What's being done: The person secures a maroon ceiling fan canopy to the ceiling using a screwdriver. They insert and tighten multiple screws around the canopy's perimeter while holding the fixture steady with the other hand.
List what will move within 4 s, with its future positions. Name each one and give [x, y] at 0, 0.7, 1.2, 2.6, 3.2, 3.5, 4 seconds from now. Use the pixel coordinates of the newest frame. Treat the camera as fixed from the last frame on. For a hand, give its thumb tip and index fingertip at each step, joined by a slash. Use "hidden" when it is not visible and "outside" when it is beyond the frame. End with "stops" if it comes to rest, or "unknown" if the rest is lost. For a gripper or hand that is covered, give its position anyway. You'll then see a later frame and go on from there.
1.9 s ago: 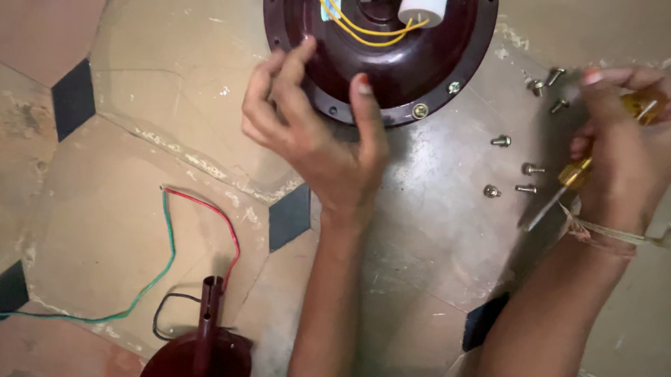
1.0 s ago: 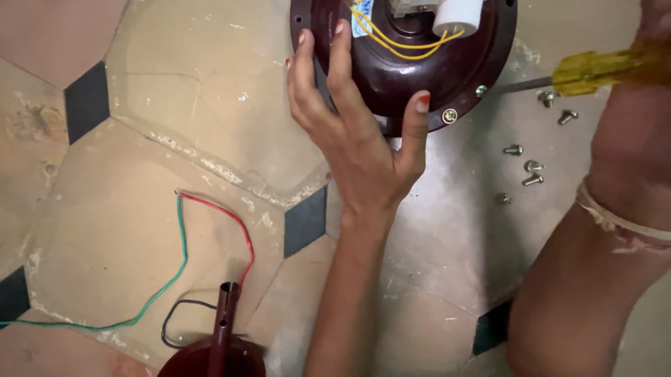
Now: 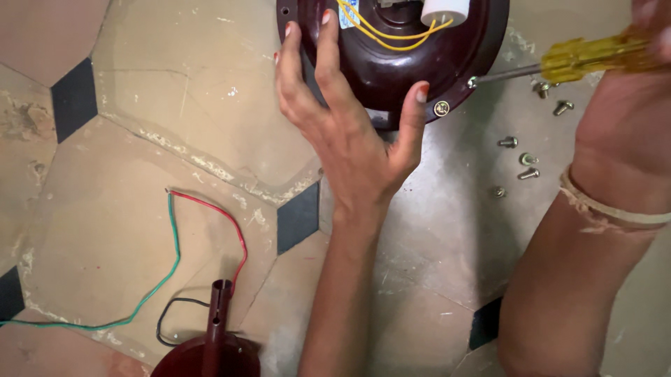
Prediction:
yellow-handled screwdriver: [571, 60] [547, 52] [561, 37] [557, 36] [539, 25] [508, 71] [509, 73]
right hand: [612, 15]/[615, 14] [623, 30]/[620, 27] [630, 22]/[622, 18] [629, 22]/[612, 16] [602, 29]/[591, 22] [518, 74]/[566, 34] [501, 83]/[527, 61]

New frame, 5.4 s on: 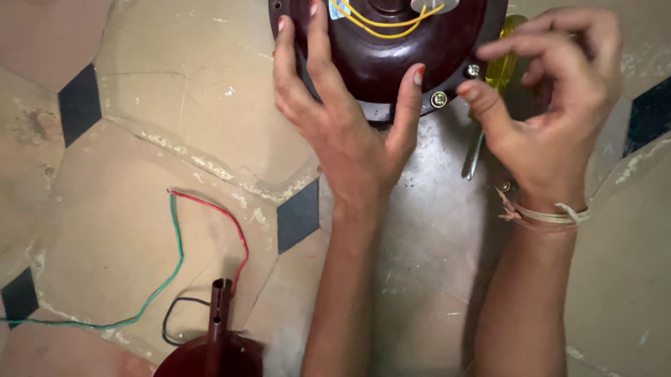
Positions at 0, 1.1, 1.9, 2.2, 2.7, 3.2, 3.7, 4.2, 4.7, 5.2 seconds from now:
maroon fan motor housing: [388, 42] outside [394, 3] [394, 5] [387, 4] [383, 23] [382, 30] [383, 34] [384, 40] [388, 37]
left hand: [417, 67]/[315, 20] [421, 65]/[320, 16] [418, 77]/[317, 17] [417, 75]/[318, 16] [414, 64]/[317, 14] [413, 57]/[312, 8] [413, 58]/[310, 3] [413, 62]/[312, 10] [412, 61]/[316, 17] [416, 58]/[320, 16]
right hand: [469, 81]/[498, 53] [464, 70]/[500, 30] [457, 72]/[489, 52] [457, 92]/[490, 45] [464, 70]/[482, 40] [471, 69]/[479, 48] [460, 70]/[485, 59] [481, 68]/[497, 41] [483, 61]/[505, 52] [455, 66]/[498, 39]

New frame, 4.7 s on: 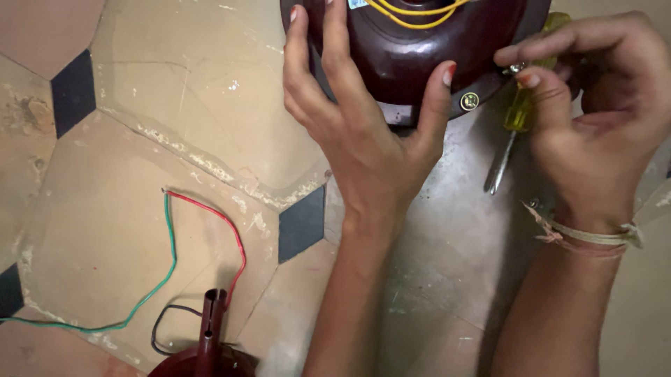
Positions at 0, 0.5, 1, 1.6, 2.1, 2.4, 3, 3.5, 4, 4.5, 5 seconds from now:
yellow-handled screwdriver: [520, 110] [520, 110] [520, 110] [520, 110] [520, 110] [520, 110] [520, 110] [520, 110] [520, 110] [544, 84] [634, 55]
maroon fan motor housing: [414, 40] [420, 37] [421, 67] [413, 79] [409, 71] [411, 70] [410, 67] [417, 64] [412, 54] stops
small silver screw: [516, 68] [526, 63] [533, 58] [530, 55] [528, 53] [530, 54] [552, 68] [569, 79] stops
left hand: [446, 65]/[334, 11] [452, 62]/[340, 9] [457, 62]/[339, 29] [452, 67]/[347, 42] [453, 62]/[335, 28] [453, 65]/[333, 32] [450, 61]/[330, 30] [447, 58]/[337, 24] [443, 52]/[335, 14] [436, 56]/[338, 18] [447, 65]/[331, 19]
right hand: [529, 66]/[558, 57] [495, 72]/[551, 41] [540, 76]/[584, 35] [557, 70]/[590, 40] [569, 72]/[591, 42] [526, 91]/[583, 49] [622, 46]/[638, 53] [642, 57]/[633, 62] [508, 111]/[571, 110] [535, 107]/[570, 89] outside/[644, 71]

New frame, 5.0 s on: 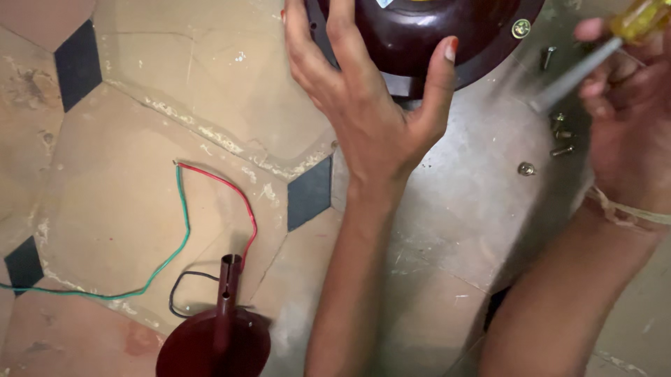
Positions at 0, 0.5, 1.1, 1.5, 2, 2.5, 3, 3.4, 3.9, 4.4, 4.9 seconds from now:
yellow-handled screwdriver: [621, 37] [609, 5] [604, 18] [624, 16] [588, 17] [586, 17] [583, 16] [565, 20] [568, 18] [503, 44] [496, 36]
brass screw with washer: [521, 28] [521, 28] [523, 31] [519, 32] [519, 30] [521, 30] [518, 33] [518, 38] [514, 41] [423, 82] hidden
left hand: [448, 45]/outside [445, 45]/outside [444, 44]/outside [443, 45]/outside [445, 42]/outside [446, 41]/outside [446, 43]/[341, 1] [446, 44]/[343, 5] [446, 44]/outside [401, 47]/[401, 10] [439, 44]/outside
right hand: outside/[629, 51] [644, 23]/[625, 24] [639, 14]/[591, 19] [611, 15]/[571, 27] [632, 22]/[582, 28] [633, 23]/[592, 11] outside/[585, 11] outside/[581, 16] [569, 9]/[574, 8] [466, 44]/[474, 37] [479, 44]/[478, 38]

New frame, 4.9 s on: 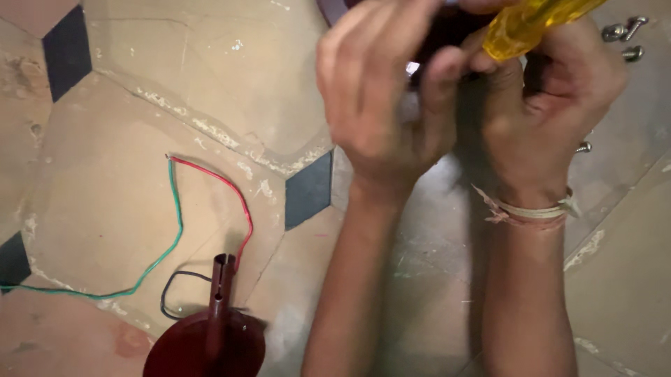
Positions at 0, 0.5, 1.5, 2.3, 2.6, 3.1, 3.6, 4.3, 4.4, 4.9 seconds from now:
yellow-handled screwdriver: [519, 28] [565, 64] [549, 19] [550, 19] [544, 20] [573, 18] [547, 18] [554, 18] [555, 20] [585, 13]
maroon fan motor housing: [446, 23] [438, 14] [431, 15] [425, 13] [428, 15] [431, 9] [429, 11] [431, 12] [430, 14] [447, 17]
left hand: [456, 38]/outside [533, 69]/[511, 16] [522, 65]/[486, 29] [518, 53]/[502, 31] [510, 47]/[493, 24] [514, 43]/[509, 26] [531, 55]/[499, 24] [528, 41]/[507, 21] [528, 40]/[506, 19] [488, 73]/[516, 21]
right hand: [490, 40]/[489, 34] [495, 62]/[519, 39] [551, 60]/[534, 35] [535, 70]/outside [572, 40]/[574, 6] [590, 24]/[573, 14] [593, 14]/[590, 12] [586, 25]/outside [593, 25]/outside [648, 25]/[617, 14]

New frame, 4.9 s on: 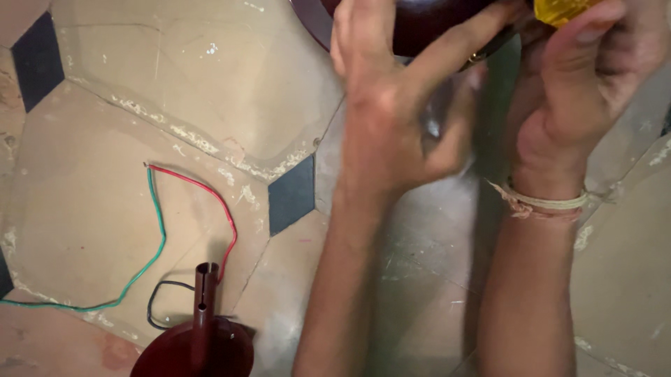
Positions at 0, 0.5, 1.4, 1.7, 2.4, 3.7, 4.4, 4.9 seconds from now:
yellow-handled screwdriver: [561, 9] [640, 37] [564, 34] [559, 31] [548, 35] [547, 34] [547, 35] [564, 40]
maroon fan motor housing: [419, 19] [425, 16] [438, 11] [439, 11] [427, 21] [418, 21] [429, 26] [421, 25]
brass screw with washer: [474, 58] [471, 58] [485, 58] [487, 61] [486, 60] [491, 52] [493, 56] [487, 56]
left hand: [464, 74]/[487, 21] [482, 63]/[461, 34] [496, 78]/[477, 44] [470, 67]/[494, 28] [479, 87]/[482, 43] [487, 71]/[479, 44] [485, 76]/[491, 32] [510, 51]/[475, 31]
right hand: [624, 21]/[593, 10] outside/[613, 27] [627, 13]/[548, 38] [612, 18]/[548, 31] outside/[555, 27] outside/[550, 35] outside/[544, 33] [621, 8]/[563, 35]

